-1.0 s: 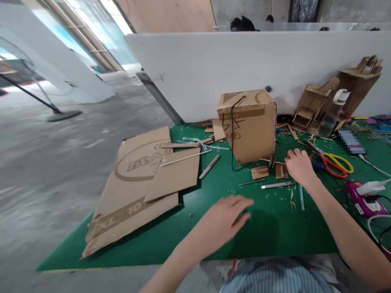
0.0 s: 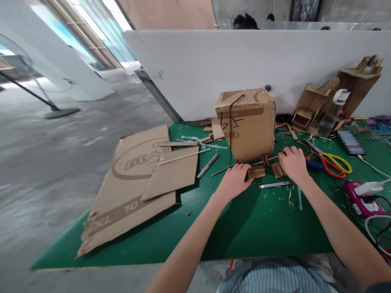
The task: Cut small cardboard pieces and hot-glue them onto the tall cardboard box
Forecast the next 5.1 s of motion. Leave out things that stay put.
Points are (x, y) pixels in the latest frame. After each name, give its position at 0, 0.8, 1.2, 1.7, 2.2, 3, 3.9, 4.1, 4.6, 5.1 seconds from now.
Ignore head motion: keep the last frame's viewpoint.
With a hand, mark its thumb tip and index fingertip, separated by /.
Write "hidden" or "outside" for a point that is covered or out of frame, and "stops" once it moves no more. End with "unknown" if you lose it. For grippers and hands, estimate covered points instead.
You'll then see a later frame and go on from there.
blue hot glue gun: (311, 163) (301, 160) (293, 159) (282, 177) (278, 178) (279, 178) (282, 175) (283, 174) (287, 171) (283, 176)
small flat cardboard piece: (257, 172) (263, 147) (258, 149) (258, 152) (259, 153) (259, 154) (258, 153) (257, 153) (255, 150) (262, 156)
left hand: (252, 178)/(252, 169) (261, 155)/(255, 144) (254, 156)/(251, 146) (252, 155)/(251, 149) (253, 158)/(253, 149) (253, 158)/(253, 149) (251, 157)/(252, 149) (252, 157)/(251, 150) (248, 155)/(246, 148) (253, 160)/(256, 154)
right hand: (283, 157)/(282, 158) (310, 164)/(306, 156) (298, 163)/(298, 157) (281, 176)/(277, 169) (278, 179)/(278, 174) (280, 179)/(282, 176) (284, 175)/(288, 174) (285, 174)/(289, 174) (285, 173)/(284, 166) (282, 178)/(282, 173)

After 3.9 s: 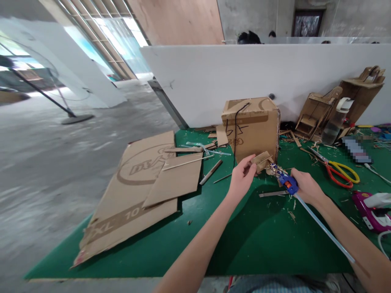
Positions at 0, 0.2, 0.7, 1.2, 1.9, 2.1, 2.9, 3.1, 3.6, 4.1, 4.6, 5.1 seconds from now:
blue hot glue gun: (288, 183) (289, 182) (293, 178) (289, 184) (288, 183) (288, 183) (292, 178) (292, 183) (283, 188) (283, 188) (284, 187) (326, 164)
small flat cardboard piece: (263, 160) (262, 160) (260, 157) (266, 164) (268, 165) (267, 164) (262, 160) (261, 160) (263, 162) (262, 162) (263, 162) (276, 164)
left hand: (256, 164)/(256, 156) (256, 164)/(256, 156) (253, 162)/(251, 155) (257, 167)/(260, 161) (258, 168)/(263, 162) (257, 167)/(262, 161) (252, 164)/(255, 157) (254, 164)/(254, 158) (258, 166)/(255, 163) (260, 166)/(255, 167) (258, 165)/(253, 166) (268, 164)/(264, 162)
right hand: (289, 183)/(293, 183) (290, 183)/(294, 183) (290, 181)/(289, 174) (287, 186)/(287, 181) (289, 186)/(291, 184) (289, 185)/(293, 184) (291, 181)/(289, 175) (289, 183)/(286, 177) (284, 189)/(285, 185) (283, 188)/(286, 185) (283, 187)/(285, 184) (313, 160)/(315, 159)

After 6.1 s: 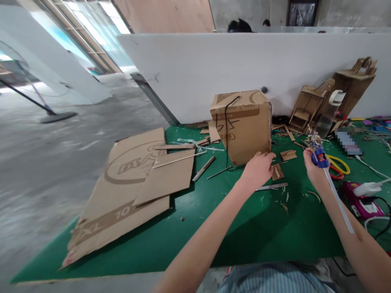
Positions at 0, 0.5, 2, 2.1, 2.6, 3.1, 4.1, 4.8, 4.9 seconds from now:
blue hot glue gun: (320, 157) (308, 158) (297, 157) (294, 159) (297, 156) (295, 160) (290, 168) (287, 171) (288, 171)
small ridged cardboard piece: (277, 172) (275, 172) (276, 172) (277, 174) (278, 175) (262, 155) (261, 157) (254, 153) (252, 152)
left hand: (269, 166)/(275, 158) (272, 179)/(271, 168) (278, 183)/(273, 167) (279, 184)/(275, 168) (279, 185)/(276, 163) (261, 165)/(255, 148) (261, 169)/(257, 153) (255, 164)/(249, 151) (254, 163)/(247, 151)
right hand: (304, 151)/(304, 151) (296, 155)/(298, 156) (287, 160)/(289, 159) stops

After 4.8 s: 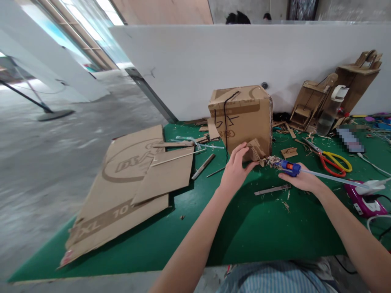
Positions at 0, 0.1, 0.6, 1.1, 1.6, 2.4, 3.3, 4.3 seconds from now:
blue hot glue gun: (289, 168) (289, 169) (293, 162) (293, 165) (280, 171) (279, 172) (282, 174) (285, 176)
small ridged cardboard piece: (255, 151) (253, 150) (258, 154) stops
left hand: (256, 161)/(250, 148) (255, 161)/(248, 148) (257, 163)/(256, 150) (260, 166)/(259, 149) (258, 166)/(254, 144) stops
right hand: (278, 175)/(287, 180) (278, 175)/(286, 179) (280, 167)/(281, 165) (278, 170)/(279, 169) (275, 176)/(278, 174) (275, 177)/(283, 176) (284, 179)/(285, 176) (288, 181)/(288, 179)

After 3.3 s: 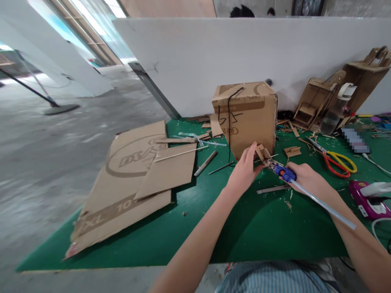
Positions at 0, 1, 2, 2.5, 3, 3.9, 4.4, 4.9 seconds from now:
blue hot glue gun: (285, 173) (289, 175) (289, 175) (289, 173) (294, 167) (301, 161) stops
small ridged cardboard piece: (263, 154) (262, 154) (264, 155) (266, 157) stops
left hand: (263, 164)/(258, 143) (261, 164)/(256, 143) (263, 166)/(258, 144) (265, 169)/(261, 145) (262, 167)/(264, 144) (261, 166)/(266, 146) (259, 167)/(264, 145) (260, 167)/(262, 144)
right hand: (287, 178)/(288, 175) (291, 180)/(291, 178) (290, 180)/(291, 178) (290, 177)/(290, 174) (285, 171)/(291, 173) (288, 170)/(296, 176) (289, 168)/(302, 176) (289, 168)/(298, 174)

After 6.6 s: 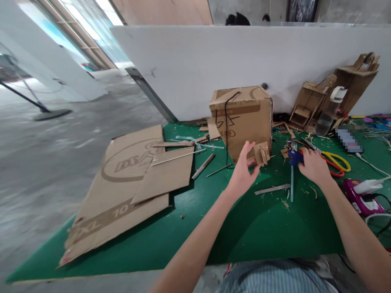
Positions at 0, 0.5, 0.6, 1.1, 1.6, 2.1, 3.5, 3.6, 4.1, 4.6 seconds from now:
blue hot glue gun: (296, 157) (292, 158) (295, 156) (302, 158) (301, 156) (300, 159) (309, 161) stops
small ridged cardboard piece: (261, 154) (261, 154) (261, 153) (260, 153) (263, 155) (271, 161) (288, 137) (290, 143) (234, 177) (233, 171)
left hand: (258, 166)/(247, 141) (259, 166)/(248, 141) (259, 165)/(247, 141) (259, 165)/(245, 140) (262, 168)/(251, 143) (269, 173)/(259, 146) (292, 142)/(280, 128) (291, 150)/(282, 131) (232, 185)/(227, 163) (227, 181)/(223, 160)
right hand: (302, 161)/(300, 151) (299, 161)/(296, 151) (300, 160)/(298, 150) (306, 160)/(304, 150) (309, 159)/(307, 148) (308, 162)/(308, 156) (285, 166)/(286, 162) (285, 166)/(286, 162) (289, 163)/(290, 155) (289, 159)/(277, 144)

